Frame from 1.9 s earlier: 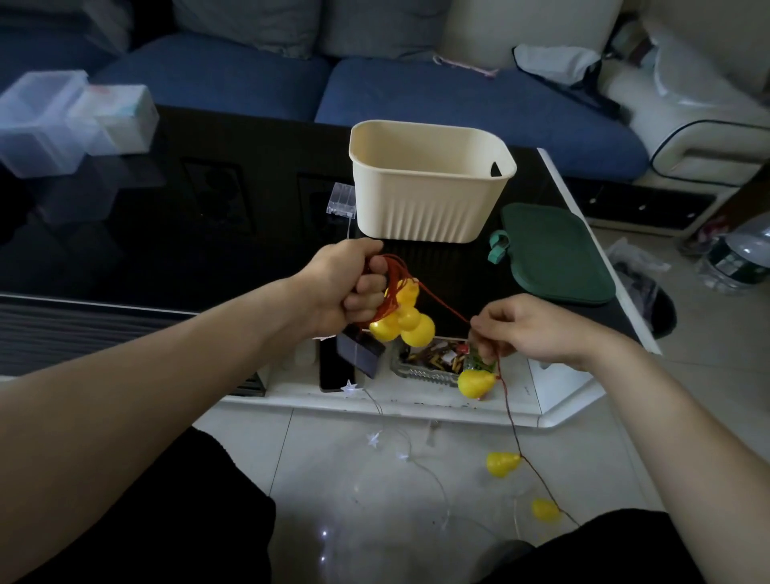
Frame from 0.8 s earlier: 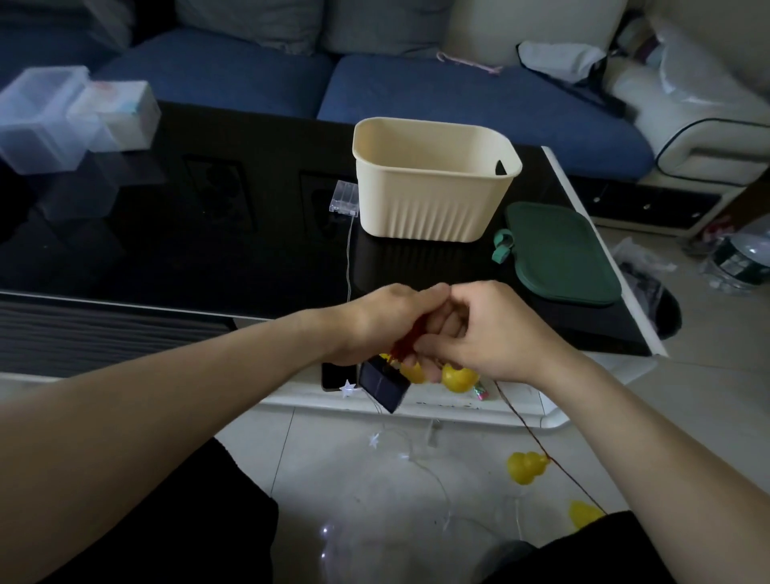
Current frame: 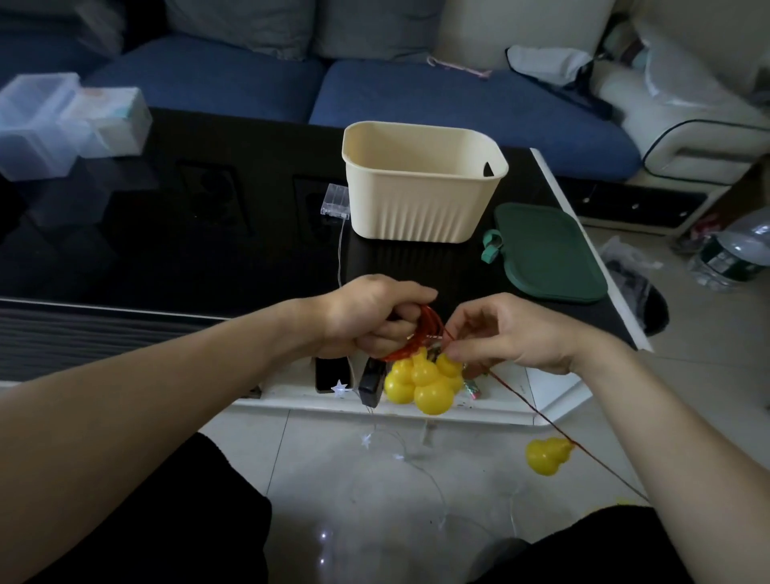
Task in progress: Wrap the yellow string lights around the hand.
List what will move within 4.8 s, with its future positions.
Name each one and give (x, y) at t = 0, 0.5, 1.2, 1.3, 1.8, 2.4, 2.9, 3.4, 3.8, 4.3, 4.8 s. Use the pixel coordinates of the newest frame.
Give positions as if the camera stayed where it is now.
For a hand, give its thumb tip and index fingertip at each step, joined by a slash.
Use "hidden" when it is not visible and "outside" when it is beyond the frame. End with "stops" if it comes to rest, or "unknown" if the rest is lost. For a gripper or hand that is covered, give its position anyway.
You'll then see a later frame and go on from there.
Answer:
yellow gourd string lights with red wire: (421, 371) (419, 359) (402, 316) (403, 315) (398, 318) (395, 355) (394, 377) (407, 384) (411, 355) (410, 331) (404, 341)
left hand: (433, 292)/(394, 311) (429, 289)/(398, 308) (386, 246)/(361, 263) (387, 246)/(362, 263) (396, 243)/(406, 254) (423, 294)/(427, 320) (425, 300)/(397, 337) (427, 296)/(410, 340) (408, 272)/(388, 296) (393, 257)/(387, 280) (395, 271)/(384, 286)
right hand: (445, 358)/(444, 348) (462, 306)/(486, 332) (438, 310)/(440, 326) (441, 305)/(449, 322) (435, 311)/(410, 300) (411, 336)/(424, 331) (405, 336)/(426, 330) (416, 312)/(419, 321) (447, 290)/(461, 335) (448, 316)/(446, 324) (420, 313)/(421, 321)

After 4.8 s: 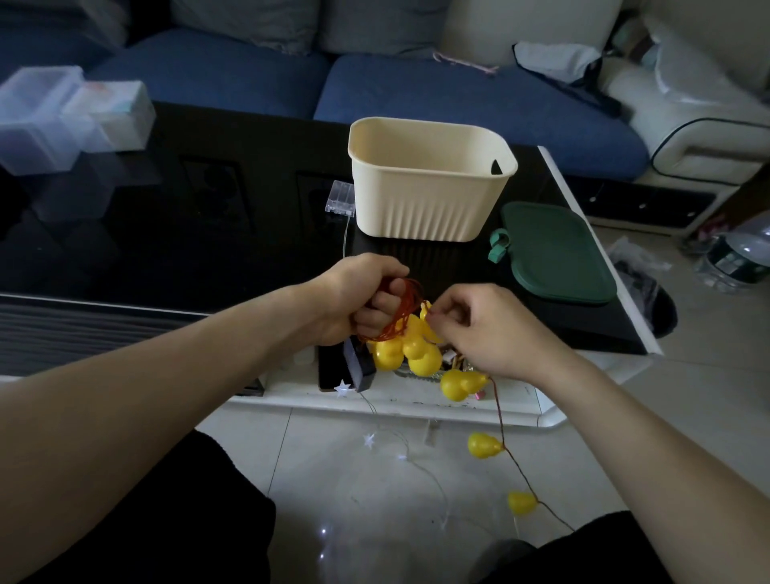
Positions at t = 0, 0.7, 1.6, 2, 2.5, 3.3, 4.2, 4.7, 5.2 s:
yellow gourd string lights with red wire: (411, 342) (402, 331) (420, 386) (406, 381) (415, 376) (417, 339) (401, 330) (412, 363) (417, 393)
left hand: (403, 270)/(392, 286) (391, 244)/(398, 270) (439, 282)/(445, 322) (434, 294)/(411, 329) (432, 300)/(415, 326) (404, 261)/(397, 283) (388, 240)/(402, 266) (430, 273)/(435, 293) (441, 285)/(444, 343)
right hand: (427, 314)/(428, 321) (420, 329)/(404, 325) (407, 339)/(436, 330) (415, 329)/(433, 327) (425, 320)/(436, 329) (466, 278)/(464, 321) (406, 344)/(423, 349) (411, 343)/(407, 349) (396, 347)/(452, 336)

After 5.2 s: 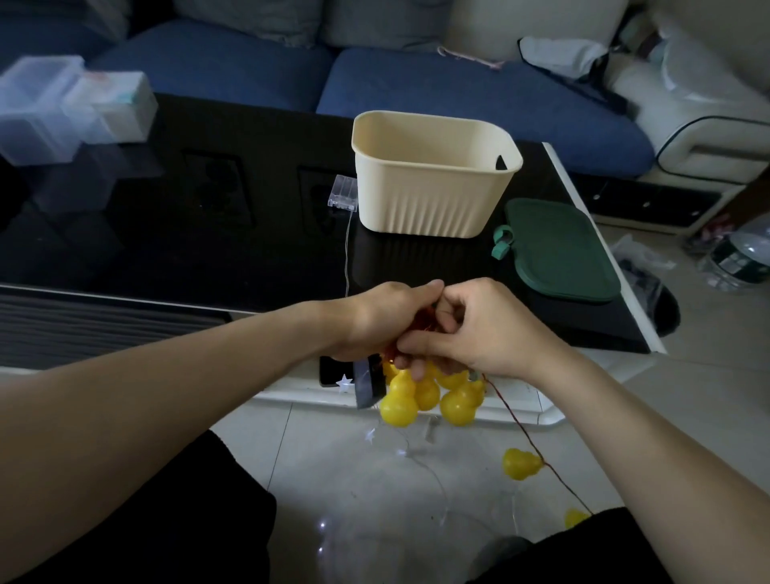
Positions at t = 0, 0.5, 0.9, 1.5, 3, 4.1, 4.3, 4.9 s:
yellow gourd string lights with red wire: (419, 389) (396, 378) (406, 386) (431, 364) (405, 319) (405, 320) (407, 329) (411, 339)
left hand: (444, 281)/(447, 340) (442, 303)/(417, 336) (441, 295)/(413, 326) (440, 288)/(424, 317) (409, 253)/(410, 262) (400, 262)/(393, 279) (411, 268)/(407, 287) (423, 281)/(408, 293)
right hand: (398, 343)/(455, 332) (431, 346)/(444, 357) (437, 313)/(440, 328) (433, 317)/(440, 320) (422, 334)/(425, 345) (460, 305)/(503, 319) (434, 348)/(475, 348) (437, 341)/(480, 334)

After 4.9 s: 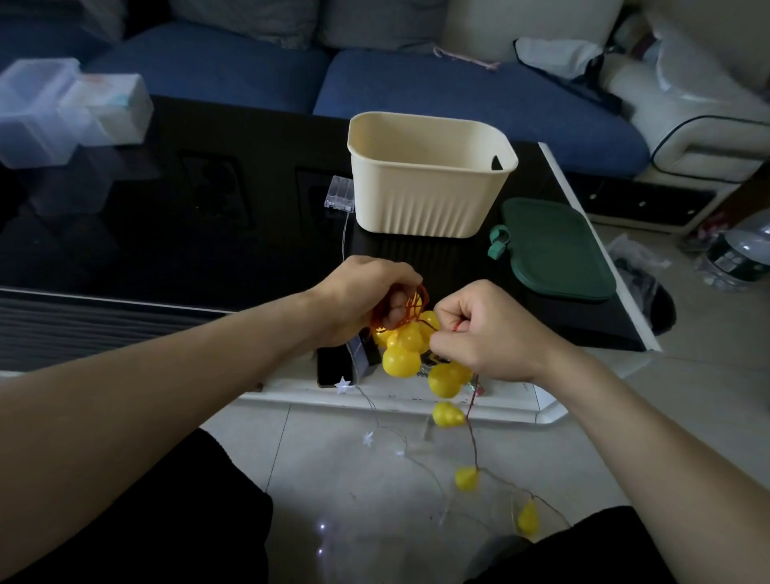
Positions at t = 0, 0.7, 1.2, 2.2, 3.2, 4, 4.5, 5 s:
yellow gourd string lights with red wire: (408, 338) (407, 342) (396, 329) (412, 395) (424, 371) (412, 354) (417, 322) (411, 327)
left hand: (420, 281)/(405, 293) (413, 271)/(419, 278) (416, 262)/(413, 282) (459, 307)/(433, 344) (435, 288)/(425, 311) (413, 266)/(390, 284) (397, 254)/(402, 273) (417, 257)/(427, 265)
right hand: (434, 340)/(477, 333) (408, 326)/(427, 331) (395, 347)/(400, 359) (439, 330)/(442, 327) (443, 318)/(447, 310) (486, 257)/(473, 316) (464, 318)/(463, 324) (432, 333)/(415, 337)

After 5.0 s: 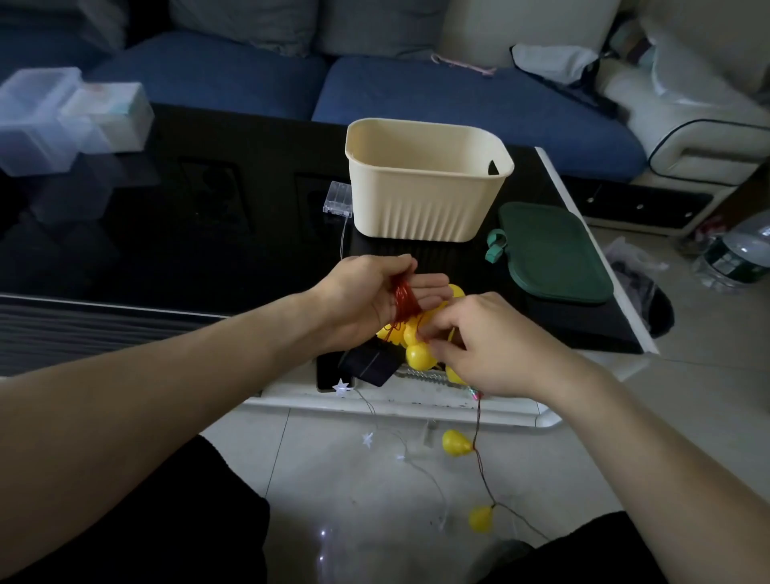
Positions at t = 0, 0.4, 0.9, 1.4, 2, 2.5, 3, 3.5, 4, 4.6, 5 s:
yellow gourd string lights with red wire: (408, 331) (430, 382) (415, 407) (417, 385) (421, 369) (424, 352) (415, 357) (414, 357) (417, 346) (421, 402) (404, 382)
left hand: (414, 262)/(424, 269) (446, 302)/(459, 332) (451, 340)/(428, 354) (438, 316)/(412, 333) (429, 295)/(410, 315) (408, 266)/(415, 292) (403, 280)/(399, 294) (409, 267)/(419, 287) (423, 278)/(436, 274) (448, 338)/(443, 361) (446, 332)/(424, 349)
right hand: (430, 337)/(412, 341) (425, 327)/(451, 328) (434, 351)/(453, 343) (445, 325)/(462, 351) (473, 342)/(487, 364) (444, 316)/(468, 342) (474, 278)/(492, 291) (433, 330)/(439, 343) (432, 335)/(415, 332) (423, 343)/(455, 341) (454, 330)/(465, 346)

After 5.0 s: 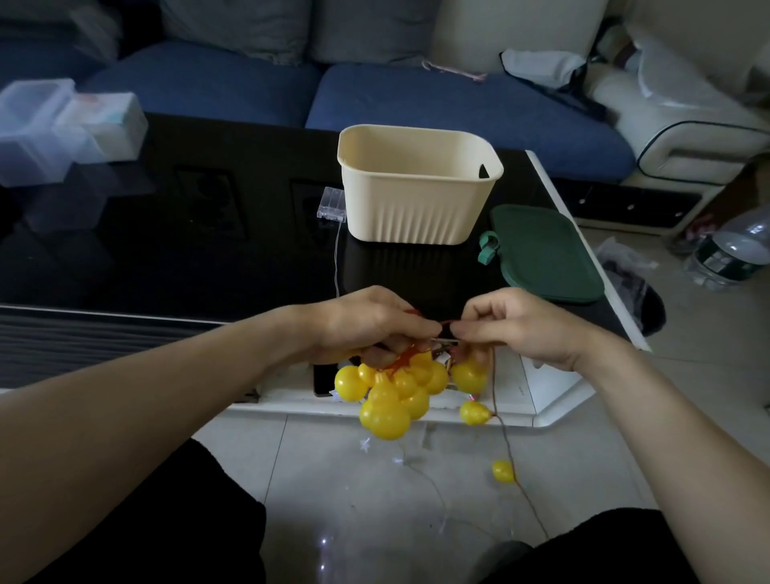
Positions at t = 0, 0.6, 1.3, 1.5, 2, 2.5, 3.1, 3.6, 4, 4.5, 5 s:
yellow gourd string lights with red wire: (398, 383) (403, 368) (404, 364) (398, 360) (400, 350) (407, 373) (381, 388) (398, 384) (405, 355) (399, 348) (394, 351)
left hand: (438, 333)/(417, 350) (418, 293)/(406, 313) (407, 284)/(405, 305) (400, 279)/(395, 300) (389, 257)/(402, 280) (421, 294)/(429, 320) (428, 320)/(415, 348) (418, 300)/(405, 323) (395, 269)/(378, 284) (388, 269)/(392, 289) (398, 267)/(410, 283)
right hand: (446, 330)/(457, 346) (449, 307)/(468, 351) (440, 345)/(443, 370) (462, 345)/(466, 365) (435, 331)/(408, 333) (412, 334)/(438, 336) (439, 341)/(444, 350) (430, 315)/(443, 345) (463, 294)/(471, 356) (436, 315)/(438, 326) (418, 337)/(401, 342)

